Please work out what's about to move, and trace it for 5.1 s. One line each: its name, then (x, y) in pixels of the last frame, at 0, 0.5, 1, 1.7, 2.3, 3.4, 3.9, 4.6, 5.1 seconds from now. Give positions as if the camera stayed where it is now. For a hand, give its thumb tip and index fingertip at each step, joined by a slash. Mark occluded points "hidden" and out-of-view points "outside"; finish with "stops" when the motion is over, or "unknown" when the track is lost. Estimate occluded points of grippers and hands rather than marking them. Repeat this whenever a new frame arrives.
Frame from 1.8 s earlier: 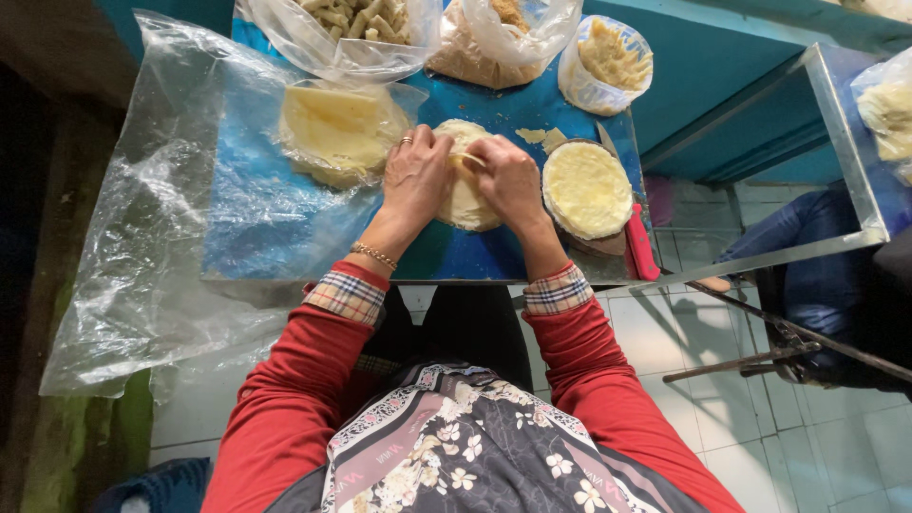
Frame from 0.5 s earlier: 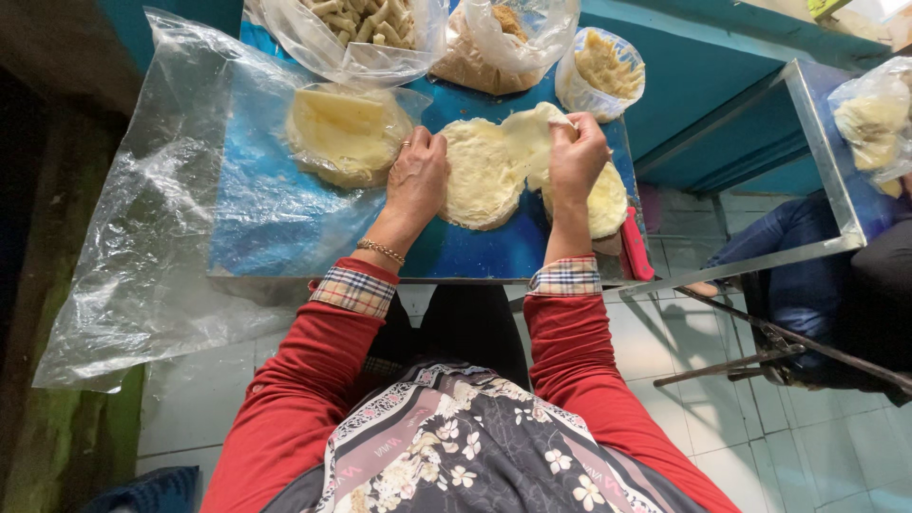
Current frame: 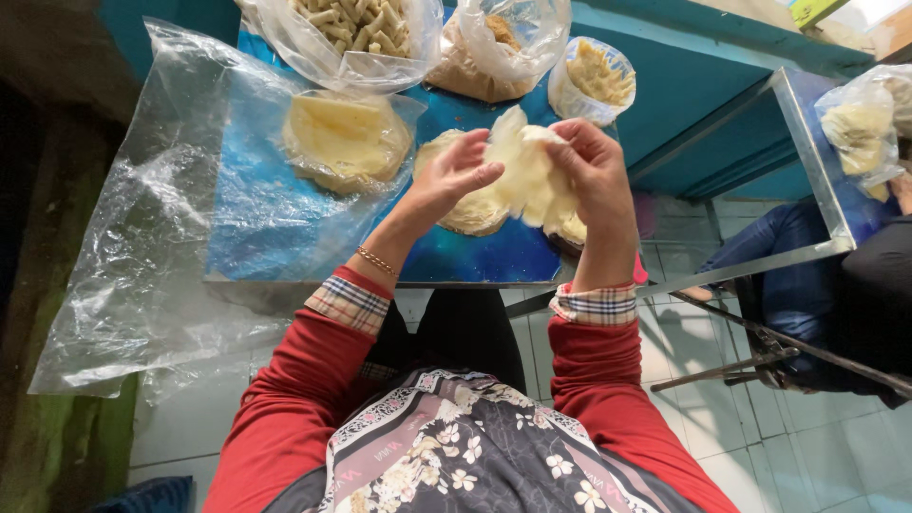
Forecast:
thin round pale yellow pastry wrapper: (529, 171) (486, 199) (490, 210) (477, 212) (466, 213) (457, 226) (458, 228) (476, 221) (538, 216)
left hand: (493, 171)/(493, 142) (467, 163)/(475, 163) (488, 207)/(485, 189) (477, 228)/(467, 205) (464, 227)/(455, 206) (453, 239)/(440, 218) (454, 235)/(445, 220) (459, 205)/(479, 204) (514, 209)/(524, 183)
right hand: (552, 140)/(547, 138) (519, 176)/(515, 179) (526, 184)/(521, 189) (501, 220)/(489, 212) (497, 218)/(492, 203) (488, 238)/(475, 220) (496, 235)/(489, 220) (526, 208)/(526, 203) (571, 190)/(574, 191)

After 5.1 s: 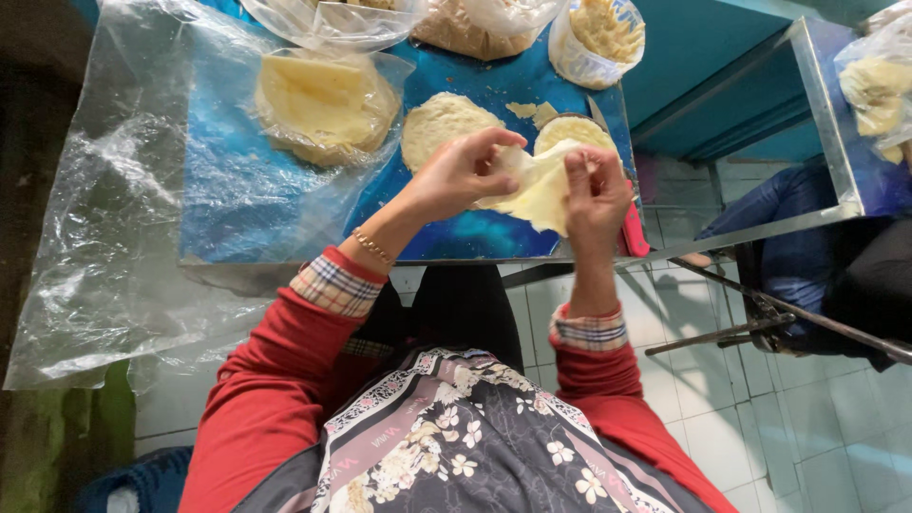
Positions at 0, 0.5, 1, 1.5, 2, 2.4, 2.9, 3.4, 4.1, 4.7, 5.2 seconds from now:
thin round pale yellow pastry wrapper: (536, 185) (641, 168) (577, 167) (577, 170) (577, 168) (576, 169) (578, 166) stops
left hand: (511, 178)/(521, 149) (622, 143)/(654, 92) (564, 136)/(589, 86) (552, 139)/(576, 114) (558, 125)/(565, 117) (542, 163)/(557, 152) (528, 208)/(544, 188) (432, 187)/(441, 172) (425, 190)/(432, 182) (465, 174)/(462, 164) (467, 172)/(466, 165)
right hand: (571, 157)/(574, 157) (681, 124)/(682, 128) (596, 132)/(604, 125) (594, 142)/(602, 139) (591, 138)/(602, 122) (586, 169)/(594, 155) (593, 193)/(598, 184) (481, 187)/(483, 169) (484, 190)/(483, 178) (487, 182)/(488, 171) (487, 179)/(489, 169)

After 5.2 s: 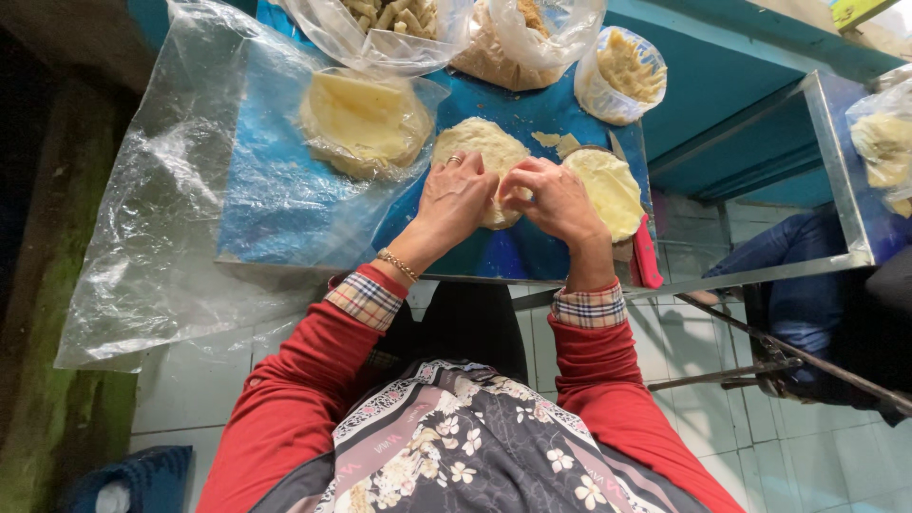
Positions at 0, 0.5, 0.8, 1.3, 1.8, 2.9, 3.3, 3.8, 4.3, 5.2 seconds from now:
thin round pale yellow pastry wrapper: (483, 165) (488, 167) (488, 165) (491, 158) (488, 152) (485, 152) (547, 120) (553, 173) (622, 207) (590, 197)
left hand: (486, 194)/(485, 187) (485, 192)/(480, 188) (490, 185)/(484, 185) (488, 170)/(481, 170) (481, 166)/(473, 157) (454, 155)/(450, 124) (452, 153)/(450, 138) (542, 151)/(550, 134) (610, 155)/(600, 156) (556, 170)/(567, 141)
right hand: (505, 202)/(508, 193) (509, 196)/(509, 191) (509, 202)/(508, 194) (506, 185)/(515, 174) (495, 162)/(497, 154) (486, 104)/(490, 106) (576, 60)/(576, 66) (602, 118)/(597, 117) (665, 172)/(674, 181) (618, 179)/(644, 169)

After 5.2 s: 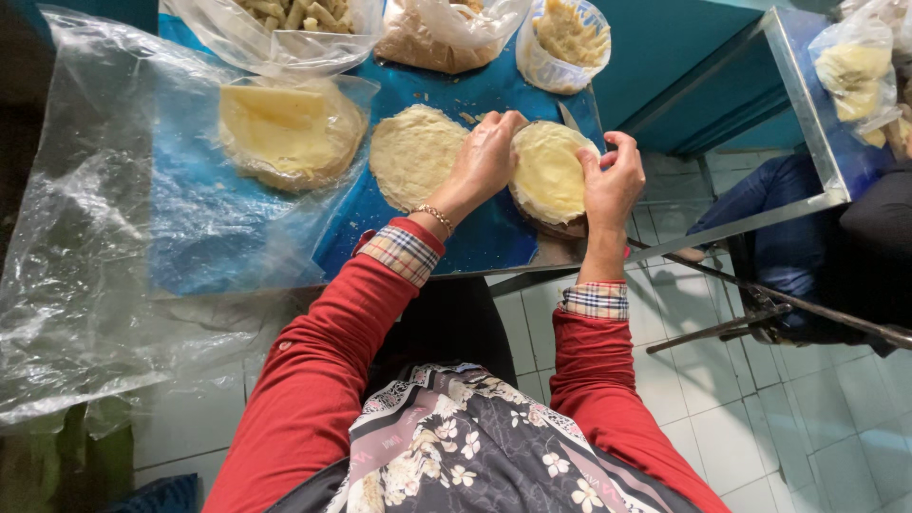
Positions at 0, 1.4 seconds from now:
left hand: (517, 149)/(523, 117) (436, 172)/(433, 159)
right hand: (583, 148)/(608, 134) (444, 172)/(449, 162)

